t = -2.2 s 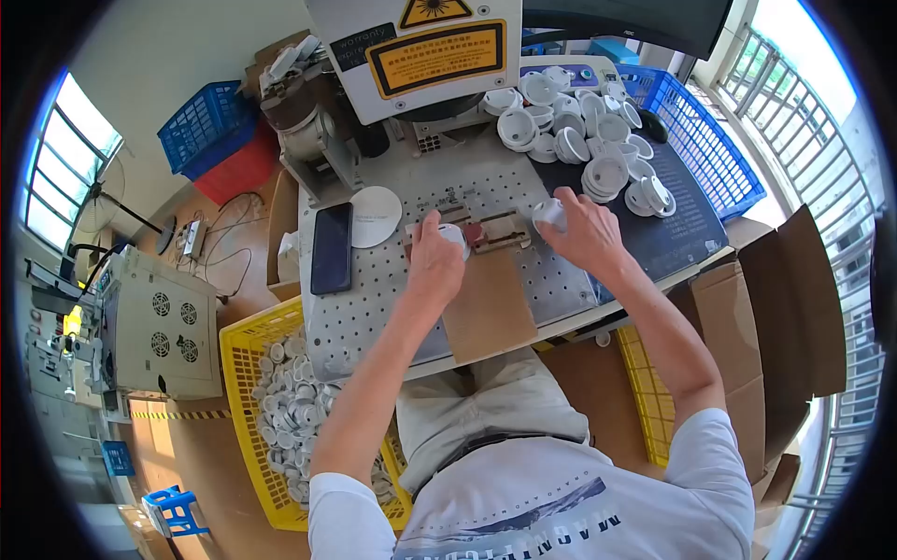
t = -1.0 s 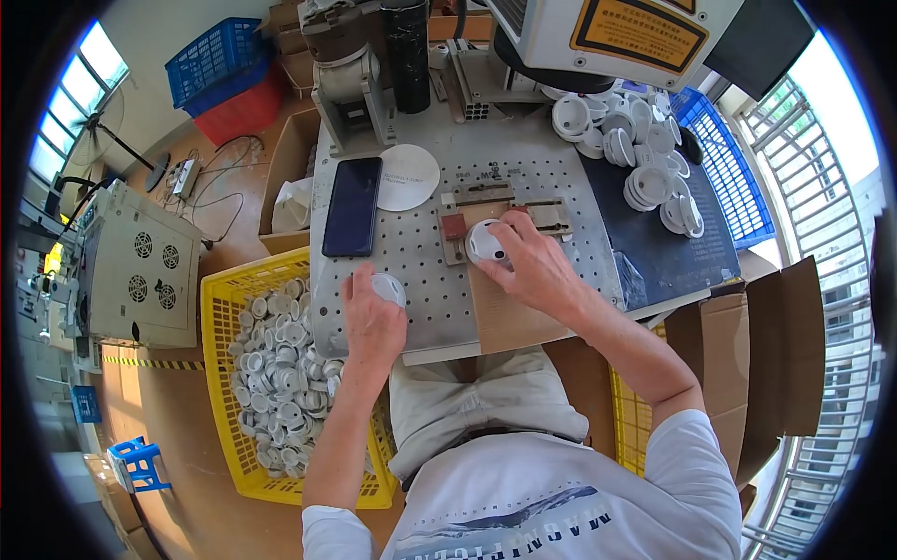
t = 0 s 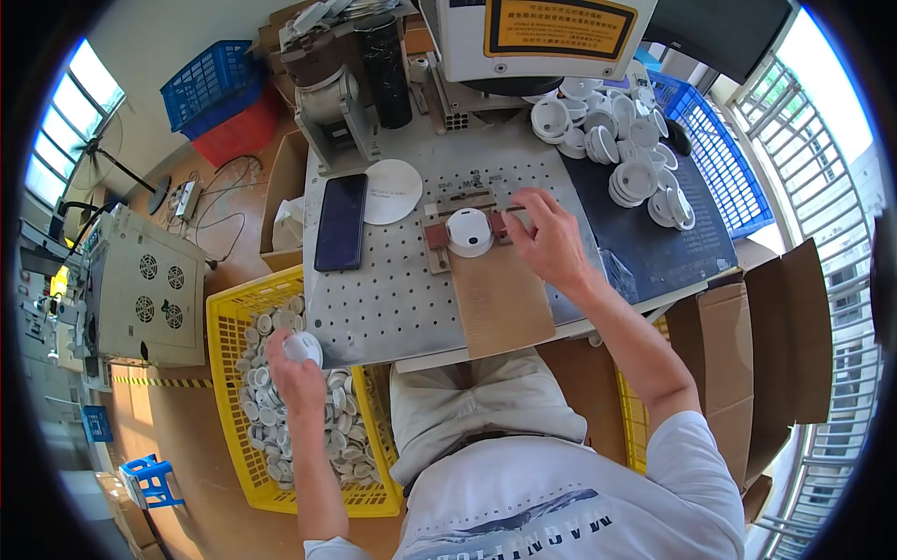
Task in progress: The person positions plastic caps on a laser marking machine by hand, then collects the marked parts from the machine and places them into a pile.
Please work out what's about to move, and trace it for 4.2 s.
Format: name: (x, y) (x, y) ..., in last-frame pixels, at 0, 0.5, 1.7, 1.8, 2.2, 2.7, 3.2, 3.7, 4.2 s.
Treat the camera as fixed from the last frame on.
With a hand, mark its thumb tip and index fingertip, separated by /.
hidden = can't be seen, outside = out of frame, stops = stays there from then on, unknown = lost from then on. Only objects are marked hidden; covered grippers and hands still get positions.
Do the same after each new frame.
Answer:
white plastic cap: (469, 231) (469, 231) (457, 310) (457, 309) (457, 308) (388, 328) (383, 327) (381, 328) (376, 330)
white plastic cap: (549, 118) (547, 113) (562, 190) (575, 197) (537, 274) (490, 279) (465, 241) (464, 231) (470, 230)
left hand: (302, 360)/(294, 342) (298, 355)/(289, 334) (456, 325)/(460, 310) (454, 328)/(458, 314) (453, 325)/(458, 309) (389, 345)/(390, 325) (387, 342)/(384, 322) (382, 345)/(379, 322) (372, 346)/(368, 320)
right hand: (512, 220)/(516, 201) (535, 124)/(566, 96) (572, 171)/(578, 187) (586, 171)/(587, 191) (554, 243)/(551, 256) (493, 308)/(505, 276) (467, 264)/(475, 239) (480, 258)/(486, 239) (510, 268)/(511, 262)

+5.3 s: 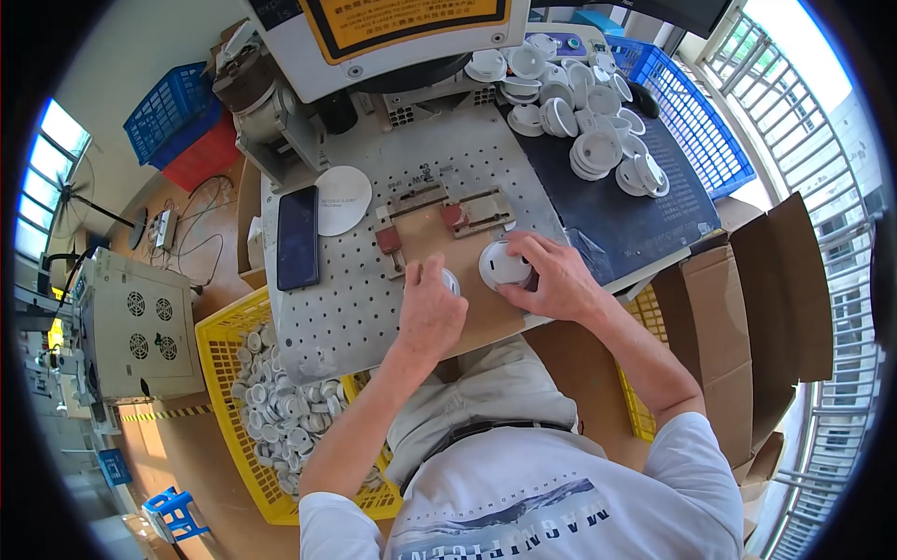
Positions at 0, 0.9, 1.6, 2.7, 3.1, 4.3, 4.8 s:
white plastic cap: (447, 283) (329, 324) (287, 364) hidden hidden hidden hidden
white plastic cap: (503, 266) (421, 246) (422, 230) (422, 230) (423, 230) (337, 326) (253, 409)
white plastic cap: hidden hidden hidden (513, 151) (520, 272) (417, 230) (422, 230)
left hand: (447, 305)/(446, 299) (342, 337)/(339, 333) (289, 370)/(282, 356) (373, 353)/(361, 331) (410, 255)/(409, 249) (344, 343)/(339, 337) (252, 416)/(239, 400)
right hand: (506, 286)/(515, 248) (420, 269)/(431, 240) (448, 257)/(454, 240) (513, 169)/(511, 120) (533, 296)/(521, 245) (419, 253)/(422, 229) (492, 259)/(491, 237)

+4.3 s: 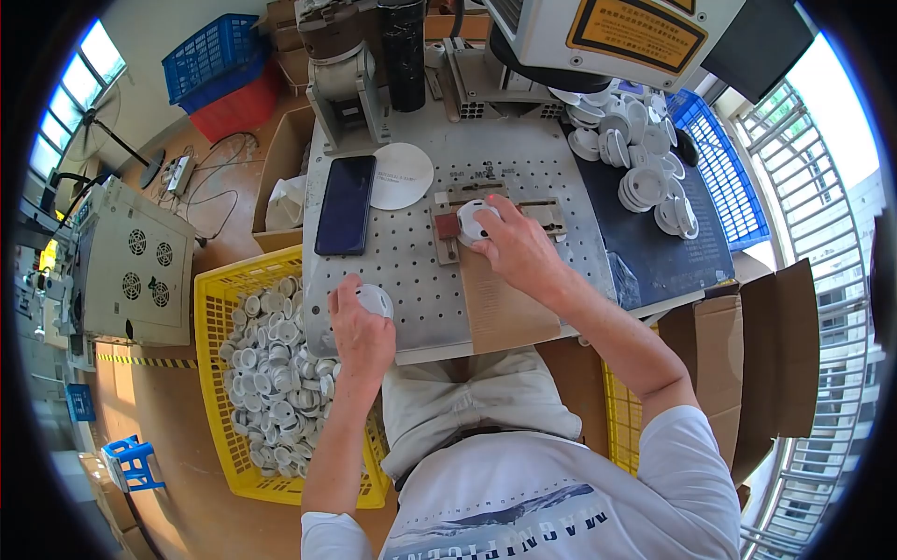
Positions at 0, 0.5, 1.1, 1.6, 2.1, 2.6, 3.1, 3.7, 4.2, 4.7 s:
white plastic cap: (373, 302) (256, 373) hidden hidden hidden hidden hidden hidden hidden hidden
white plastic cap: (478, 223) (482, 224) (482, 224) (503, 268) (345, 304) (346, 304) (345, 305) (345, 304) hidden hidden
white plastic cap: (645, 185) (645, 185) (652, 178) (568, 266) (526, 280) (512, 290) (487, 266) (476, 221) stops
left hand: (378, 320)/(375, 313) (253, 381)/(242, 361) (326, 296)/(325, 284) (502, 292)/(498, 287) (350, 318)/(346, 315) (354, 318)/(346, 315) (352, 319)/(346, 316) (351, 320)/(347, 316) (223, 408)/(212, 392) (434, 248)/(433, 236)
right hand: (479, 244)/(487, 222) (548, 264)/(552, 243) (648, 194)/(651, 190) (596, 244)/(591, 252) (536, 308)/(525, 261) (519, 322)/(507, 268) (492, 292)/(489, 250) (475, 241)/(480, 208) (625, 204)/(637, 186) (639, 201)/(642, 192)

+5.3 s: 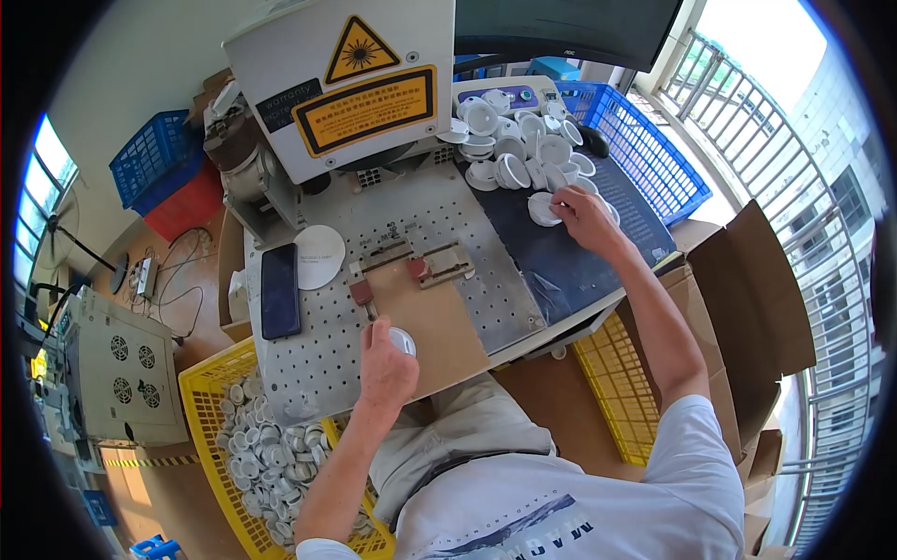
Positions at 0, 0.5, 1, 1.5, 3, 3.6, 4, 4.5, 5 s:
white plastic cap: (401, 343) (291, 413) (261, 475) (272, 475) hidden hidden hidden hidden hidden
white plastic cap: (556, 179) (452, 310) (392, 304) (389, 291) (390, 282) (361, 358) (317, 369) (318, 370) (239, 467)
white plastic cap: (544, 209) (544, 209) (544, 209) (544, 209) (494, 281) (442, 324) (394, 303) (384, 282) (392, 282)
left hand: (403, 357)/(401, 349) (290, 424)/(275, 396) (256, 477)/(251, 473) (267, 474)/(263, 475) (327, 345)/(327, 331) (369, 372)/(368, 369) (328, 381)/(323, 378) (327, 382)/(323, 378) (219, 465)/(210, 453)
right hand: (555, 210)/(554, 203) (469, 297)/(476, 266) (401, 325)/(395, 296) (397, 314)/(396, 288) (509, 254)/(505, 269) (450, 345)/(452, 314) (397, 321)/(401, 296) (390, 301)/(386, 277) (561, 229)/(570, 214)

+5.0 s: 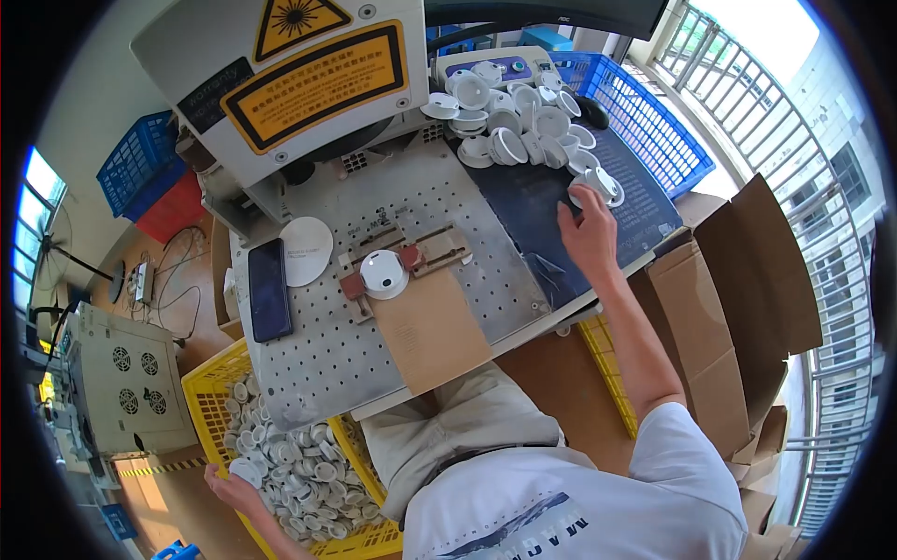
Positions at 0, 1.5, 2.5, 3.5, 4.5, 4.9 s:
white plastic cap: (384, 273) (287, 377) (287, 378) hidden hidden hidden
white plastic cap: (584, 193) (386, 307) (370, 276) (380, 275) (297, 376) (296, 375)
white plastic cap: hidden (555, 202) (555, 202) (574, 191) (387, 304) (383, 283)
left hand: (225, 473)/(215, 461) (296, 388)/(292, 384) (296, 389)/(295, 388) (327, 327)/(324, 325) (307, 388)/(302, 384) (308, 386)/(302, 380)
right hand: (563, 207)/(573, 191) (393, 332)/(384, 289) (377, 296)/(370, 269) (569, 199)/(585, 168) (392, 325)/(389, 296) (382, 305)/(384, 280)

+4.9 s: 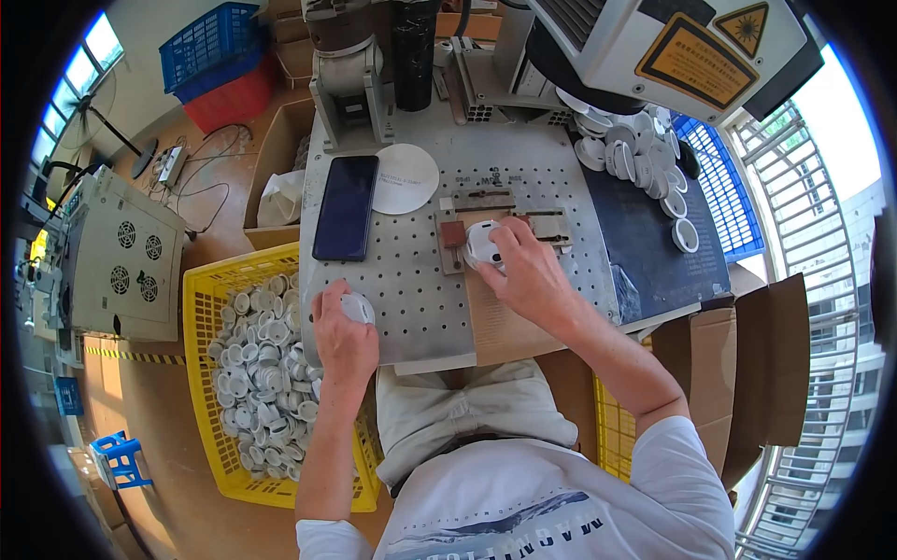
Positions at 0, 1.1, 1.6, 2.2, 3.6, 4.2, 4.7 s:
white plastic cap: (356, 309) (245, 385) hidden hidden hidden hidden hidden
white plastic cap: (485, 242) (481, 231) (482, 230) (356, 315) (260, 369) hidden hidden
white plastic cap: (685, 235) (685, 235) (680, 234) (532, 291) (486, 233) stops
white plastic cap: hidden hidden hidden hidden hidden (704, 122) (678, 116)
left hand: (360, 324)/(358, 316) (228, 384)/(217, 364) (479, 243)/(475, 243) (365, 335)/(362, 329) (257, 376)/(246, 357) (501, 361)/(511, 331) (527, 352)/(530, 333)
right hand: (486, 265)/(498, 240) (664, 231)/(676, 220) (687, 238)/(688, 238) (553, 284)/(566, 249) (561, 267)/(567, 251) (632, 234)/(634, 226) (668, 115)/(679, 108)

